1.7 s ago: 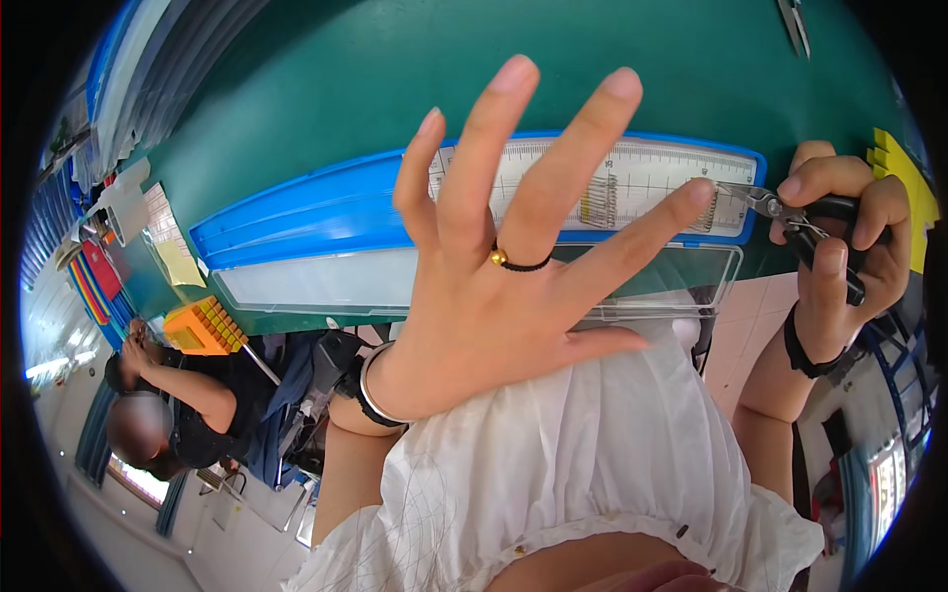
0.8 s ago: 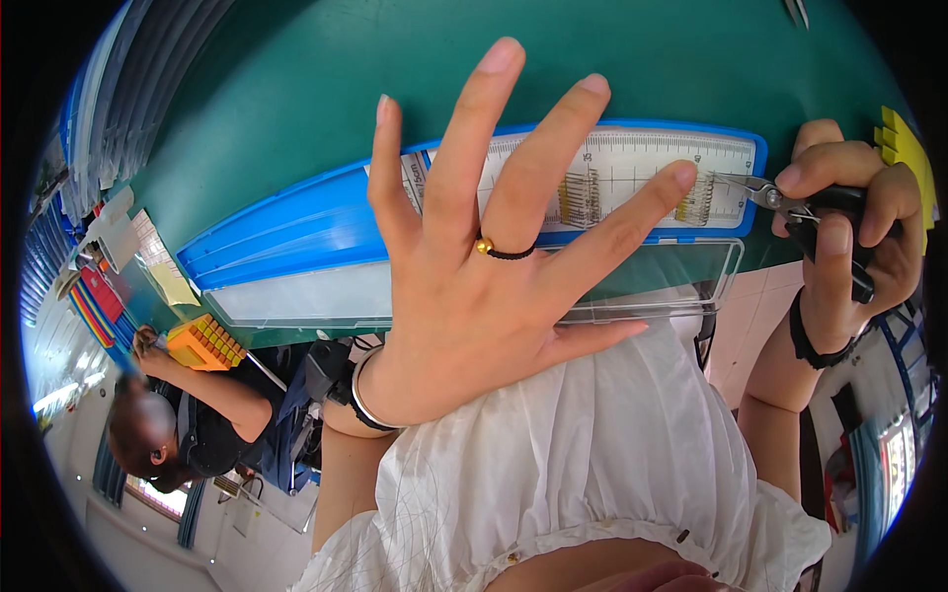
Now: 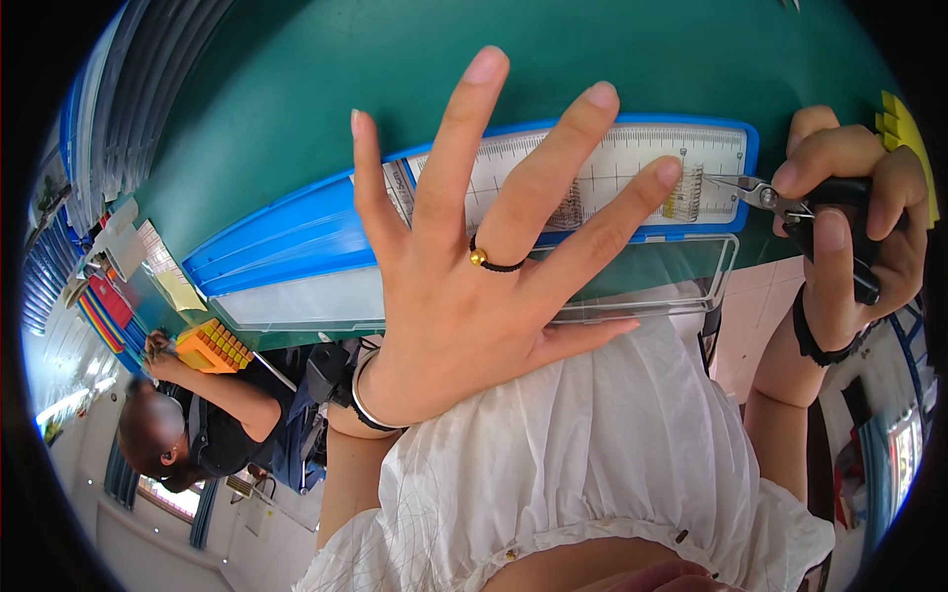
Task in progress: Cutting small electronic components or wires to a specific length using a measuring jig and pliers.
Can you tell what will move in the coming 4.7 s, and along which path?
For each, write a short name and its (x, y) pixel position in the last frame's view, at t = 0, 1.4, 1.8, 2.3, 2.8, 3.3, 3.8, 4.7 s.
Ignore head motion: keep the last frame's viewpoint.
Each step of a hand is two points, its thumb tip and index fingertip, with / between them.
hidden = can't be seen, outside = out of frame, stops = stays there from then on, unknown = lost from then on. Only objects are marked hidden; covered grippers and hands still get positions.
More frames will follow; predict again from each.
right hand: (824, 213)/(858, 206) (819, 201)/(859, 210) (822, 196)/(856, 203) (824, 186)/(862, 202) (811, 222)/(861, 222) (811, 220)/(860, 231) (813, 222)/(859, 219) (815, 221)/(860, 218)

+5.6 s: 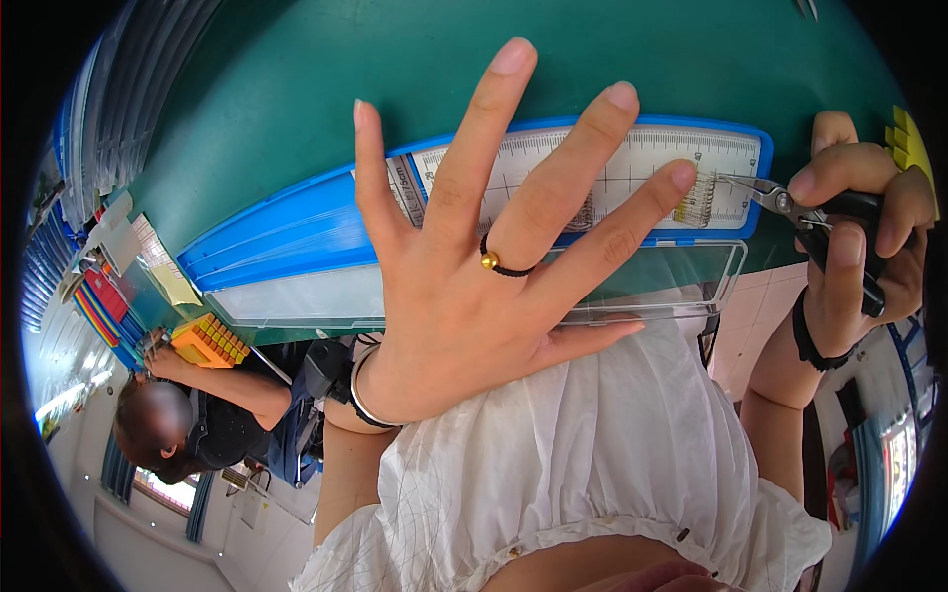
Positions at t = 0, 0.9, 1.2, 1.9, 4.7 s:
black-handled pliers: hidden (826, 216) (904, 350) (930, 273) hidden
left hand: (611, 309)/(650, 194) (618, 304)/(657, 159) (586, 341)/(572, 171) (319, 290)/(231, 227) (853, 394)/(836, 407)

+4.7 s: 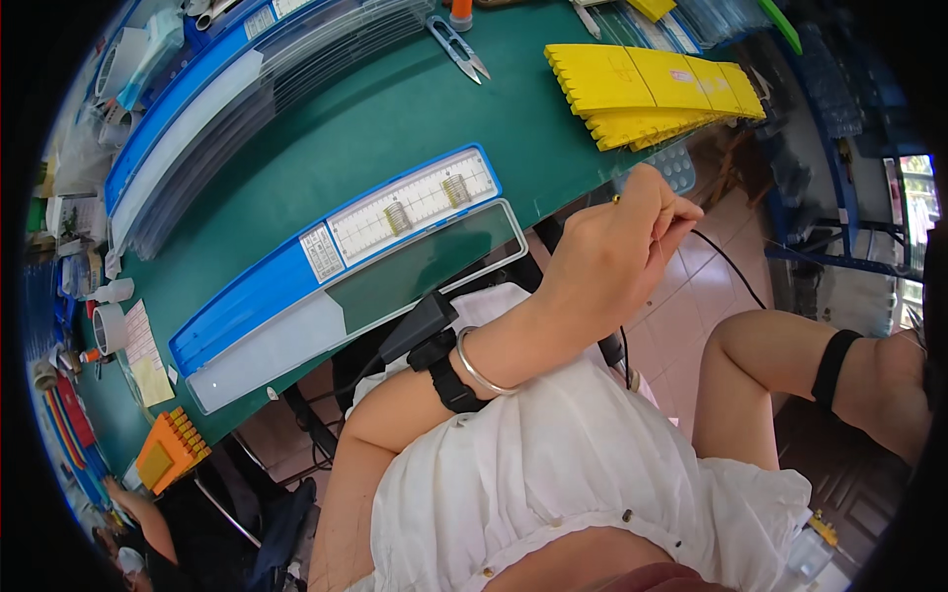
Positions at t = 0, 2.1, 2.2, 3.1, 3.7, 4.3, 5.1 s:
black-handled pliers: hidden hidden (600, 258) (388, 327) (371, 323) (396, 319) (399, 315)
left hand: (685, 227)/(649, 229) (278, 347)/(262, 326) (206, 355)/(190, 342) (176, 356)/(159, 371) (179, 356)/(167, 376) (177, 356)/(166, 379) (185, 353)/(164, 357)

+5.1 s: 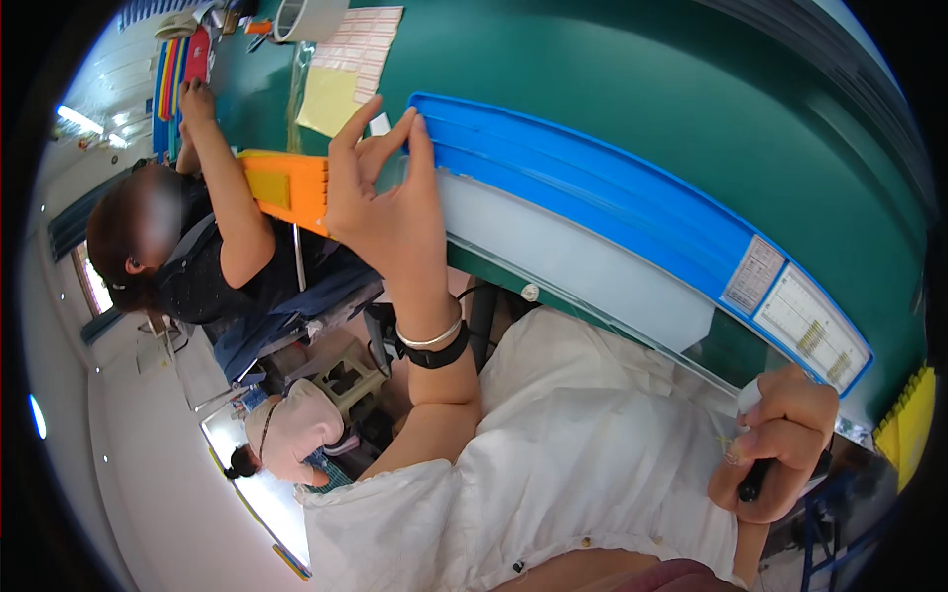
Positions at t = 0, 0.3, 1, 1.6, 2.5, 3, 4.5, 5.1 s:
black-handled pliers: (755, 477) (760, 479) (751, 478) (749, 480) (850, 387) hidden (867, 389) (863, 388)
small fishing hook with yellow wrap: (729, 443) (737, 447) (720, 445) (716, 445) (840, 334) (877, 280) stops
left hand: (422, 123)/(384, 107) (405, 124)/(397, 118) (410, 115)/(368, 112) (411, 111)/(363, 108) (799, 301)/(828, 282) (815, 308)/(837, 286) (733, 420)/(790, 326) unknown
right hand: (705, 448)/(734, 444) (706, 452)/(746, 440) (699, 450)/(729, 444) (701, 446)/(726, 444) (854, 341)/(864, 338) unknown

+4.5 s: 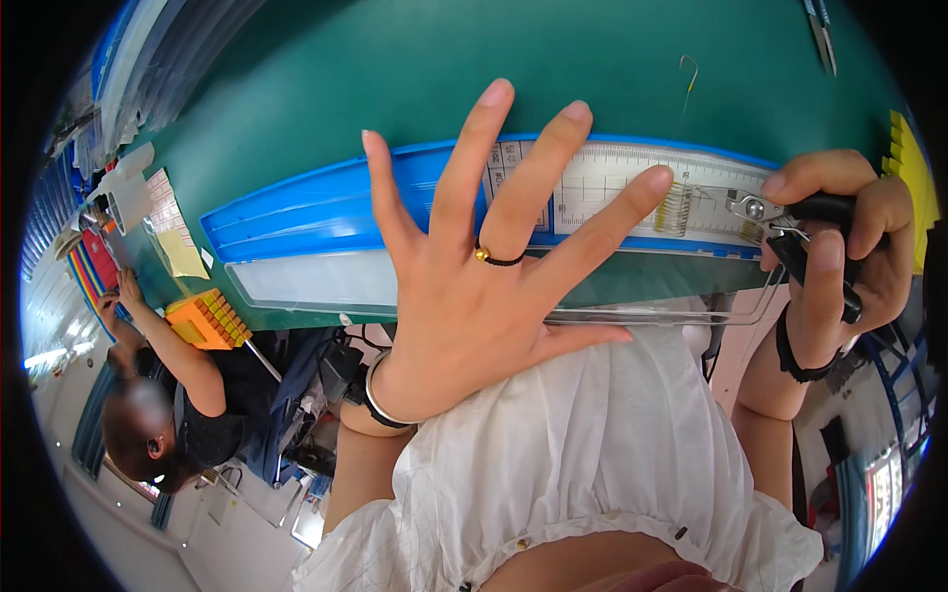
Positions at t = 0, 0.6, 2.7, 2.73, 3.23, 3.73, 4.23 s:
right hand: (827, 218)/(850, 232) (828, 205)/(852, 233) (820, 199)/(849, 229) stops

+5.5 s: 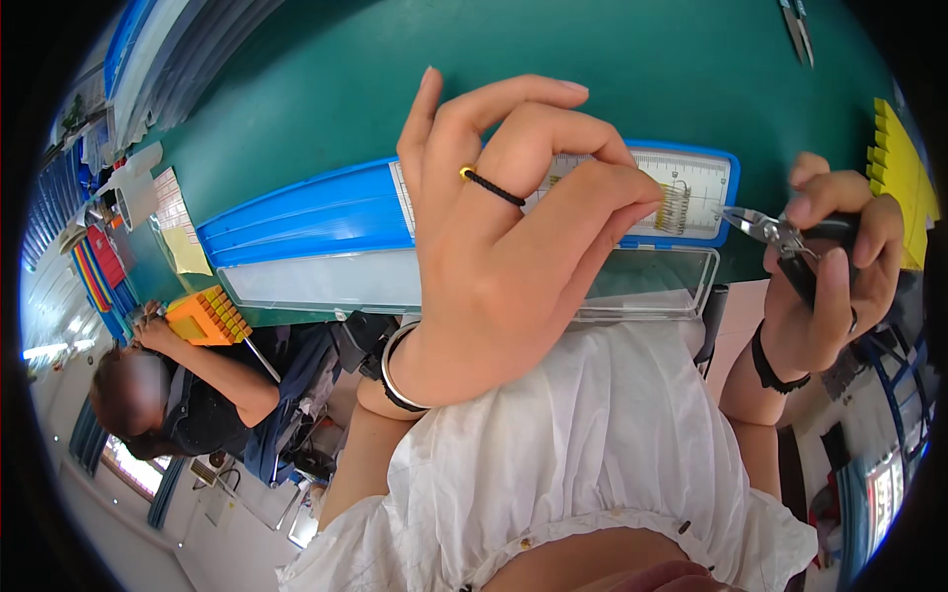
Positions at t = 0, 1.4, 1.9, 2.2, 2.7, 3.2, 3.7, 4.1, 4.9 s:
black-handled pliers: (800, 241) (772, 212) stops
left hand: (606, 196)/(631, 190) (618, 327)/(620, 203) stops
right hand: (833, 258)/(853, 245) (797, 213)/(821, 219) (799, 203)/(825, 216) (789, 216)/(823, 221) (791, 208)/(828, 212) (789, 225)/(828, 223) (797, 221)/(832, 234) (800, 216)/(832, 235) (794, 210)/(828, 227)

